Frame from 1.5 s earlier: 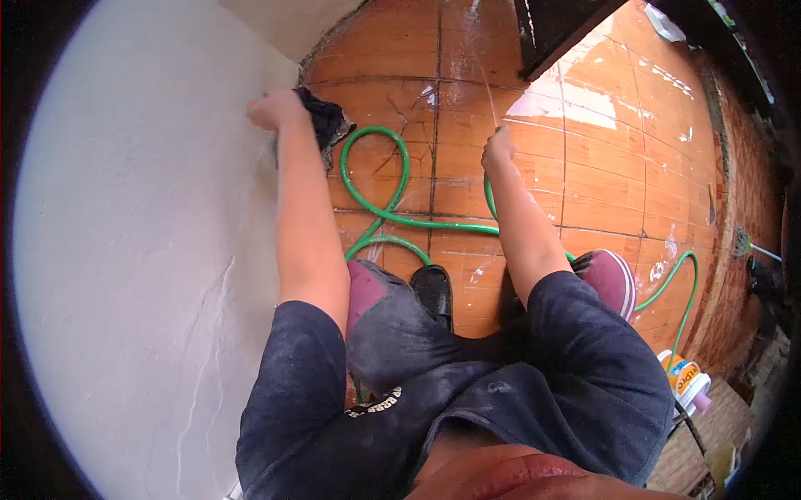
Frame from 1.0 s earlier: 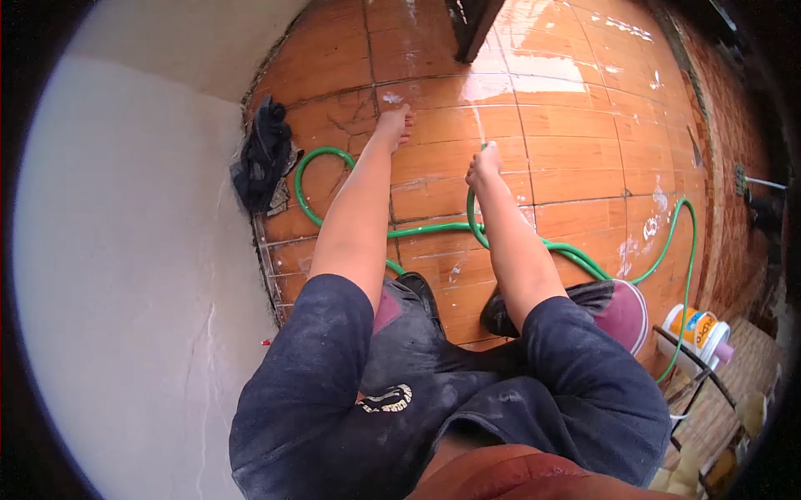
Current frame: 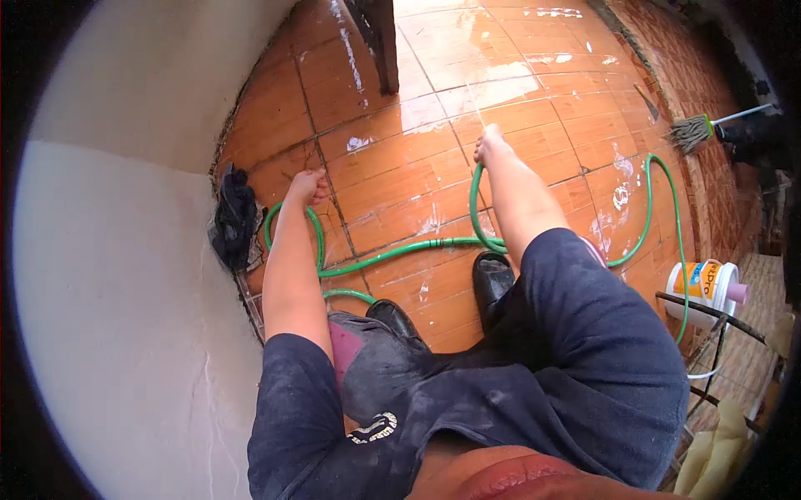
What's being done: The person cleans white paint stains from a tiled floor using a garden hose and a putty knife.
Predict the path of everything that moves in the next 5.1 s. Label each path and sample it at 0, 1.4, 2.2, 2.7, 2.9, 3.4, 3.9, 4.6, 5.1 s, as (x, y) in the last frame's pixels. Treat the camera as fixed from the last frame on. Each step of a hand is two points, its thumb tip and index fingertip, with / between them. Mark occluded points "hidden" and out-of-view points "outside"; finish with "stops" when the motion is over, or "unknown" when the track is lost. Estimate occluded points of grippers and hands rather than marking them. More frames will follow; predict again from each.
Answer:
green garden hose: (474, 200) (488, 176) (484, 171) (487, 175) (485, 172) (487, 169) (484, 166) (484, 167) (492, 171)
left hand: (325, 169)/(324, 178) (280, 205)/(282, 213) (279, 209)/(281, 218) (277, 210)/(279, 218) (277, 210)/(278, 219) (276, 211)/(278, 219) (275, 212)/(277, 220) stops
right hand: (492, 128)/(484, 135) (496, 100)/(496, 109) (503, 94)/(491, 105) (507, 102)/(496, 109) (502, 96)/(490, 105) (515, 94)/(501, 106) (488, 86)/(476, 99) (497, 89)/(486, 100) (520, 95)/(508, 101)

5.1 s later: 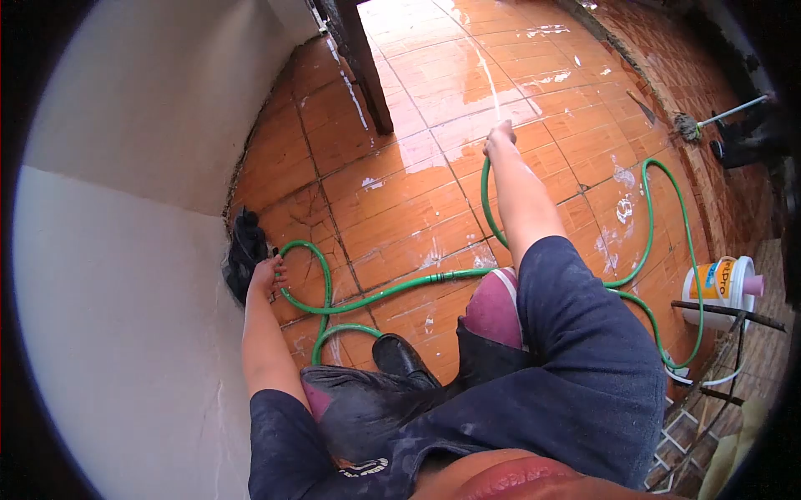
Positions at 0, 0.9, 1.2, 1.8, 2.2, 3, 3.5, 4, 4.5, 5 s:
green garden hose: (486, 200) (499, 204) (502, 218) (510, 224) (511, 221) (504, 217) stops
left hand: (278, 255)/(282, 261) (282, 252)/(286, 259) (287, 251)/(292, 257) (296, 243)/(300, 250) (294, 242)/(297, 249) (289, 244)/(293, 251) stops
right hand: (505, 121)/(494, 129) (546, 133)/(533, 137) (573, 175)/(559, 175) (559, 202)/(568, 201) (598, 185)/(578, 183) (567, 159)/(549, 160) (571, 158)/(554, 163) (575, 161)/(558, 162) (562, 149)/(544, 153) (559, 143)/(544, 149)

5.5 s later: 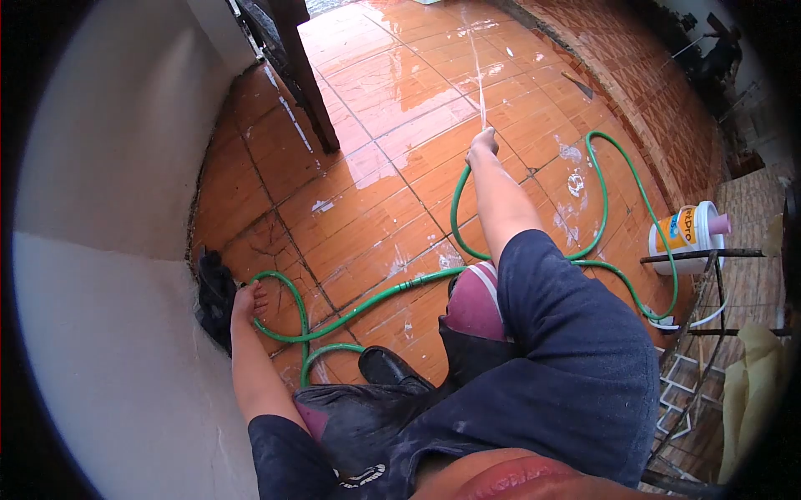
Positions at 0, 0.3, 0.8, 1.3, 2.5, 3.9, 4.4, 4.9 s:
green garden hose: (454, 212) (455, 214) (463, 216) (456, 215) (494, 200) (438, 246) (431, 238) (353, 268)
left hand: (255, 280)/(261, 286) (256, 280)/(261, 286) (257, 274)/(262, 280) (259, 269)/(263, 276) (297, 230)/(302, 236) (267, 244)/(273, 251) (262, 251)/(267, 257) (274, 235)/(278, 240)
right hand: (491, 130)/(479, 140) (506, 139)/(491, 148) (479, 143)/(477, 150) (456, 139)/(455, 148) (513, 103)/(507, 119) (387, 177)/(396, 196) (374, 162)/(379, 185) (331, 201)/(331, 215)

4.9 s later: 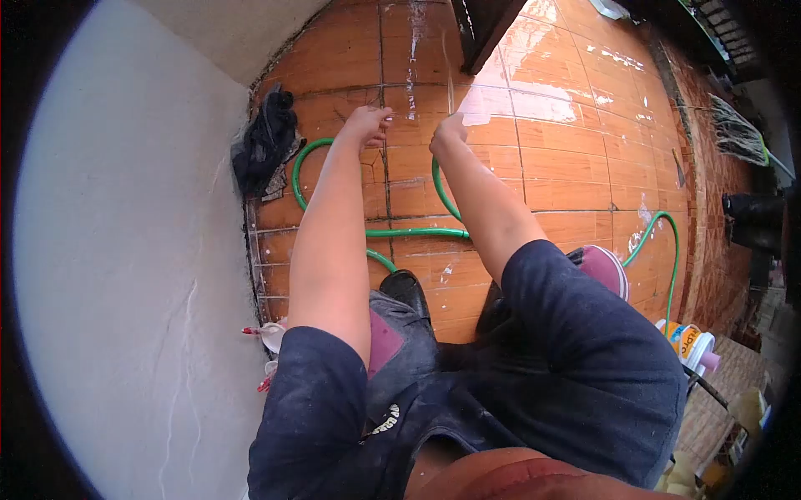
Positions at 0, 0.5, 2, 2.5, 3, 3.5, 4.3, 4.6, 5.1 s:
green garden hose: (438, 187) (436, 209) (439, 264) (454, 249) (488, 228) (495, 208) (505, 195) (507, 187) (490, 241)
left hand: (392, 109)/(389, 116) (367, 114)/(366, 124) (380, 119)/(378, 127) (380, 121)/(378, 129) (385, 117)/(382, 126) (377, 121)/(373, 128) (377, 121)/(374, 128) (378, 121)/(374, 129) (369, 127)/(367, 135)
right hand: (461, 115)/(446, 127) (465, 142)/(459, 147) (477, 205)/(465, 218) (511, 198)/(496, 205) (518, 159)/(509, 172) (527, 139)/(515, 151) (546, 130)/(530, 142) (536, 116)/(524, 133) (544, 116)/(528, 130)

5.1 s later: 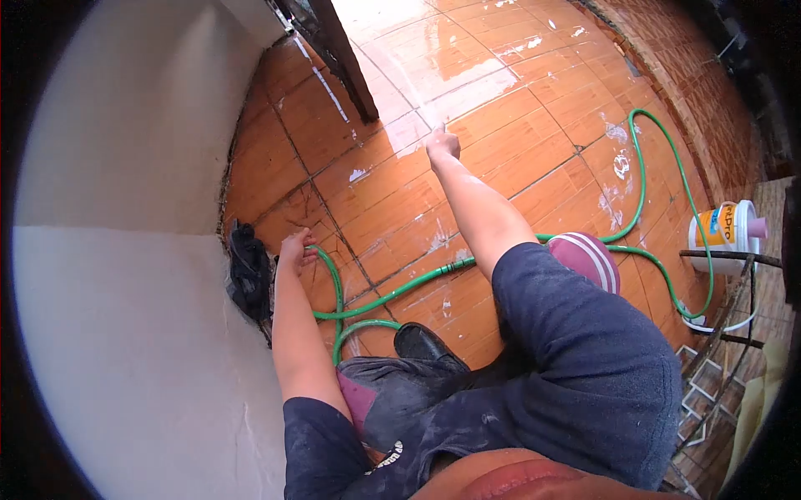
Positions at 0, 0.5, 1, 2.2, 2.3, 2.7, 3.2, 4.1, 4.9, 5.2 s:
green garden hose: (461, 264) (459, 265) (457, 265) (492, 189) (485, 188) (480, 181) (481, 176) (482, 171) (483, 188) (491, 184)
left hand: (307, 229)/(310, 234) (306, 232)/(310, 238) (304, 233)/(309, 239) (299, 235)/(302, 240) (300, 235)/(303, 240) (294, 242)/(299, 248) unknown
right hand: (440, 122)/(439, 143) (436, 110)/(438, 130) (431, 106)/(436, 128) (514, 109)/(504, 114) (498, 111)/(489, 117) (495, 102)/(486, 110) (496, 94)/(485, 105) (496, 86)/(486, 101) (513, 107)/(501, 121) (519, 99)/(508, 110)

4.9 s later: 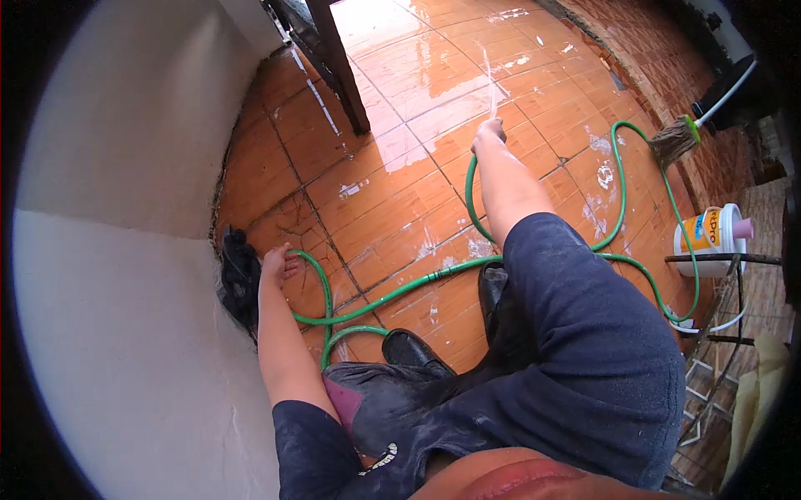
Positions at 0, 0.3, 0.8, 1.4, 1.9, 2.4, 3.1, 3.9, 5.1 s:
green garden hose: (469, 197) (477, 193) (481, 190) (485, 190) (489, 186) (489, 186) (496, 188) (503, 197) (583, 225)
left hand: (287, 243)/(290, 248) (287, 242)/(290, 247) (286, 242)/(290, 247) (286, 242)/(289, 247) (286, 243)/(289, 247) (285, 242)/(289, 247) (283, 239)/(287, 244) (281, 269)/(285, 275) (376, 187)/(376, 191)
right hand: (498, 120)/(487, 133) (505, 112)/(494, 123) (512, 104)/(498, 116) (521, 108)/(508, 111) (529, 98)/(510, 109) (528, 95)/(511, 106) (536, 99)/(517, 105) (570, 151)/(563, 145) (656, 244)/(652, 239)

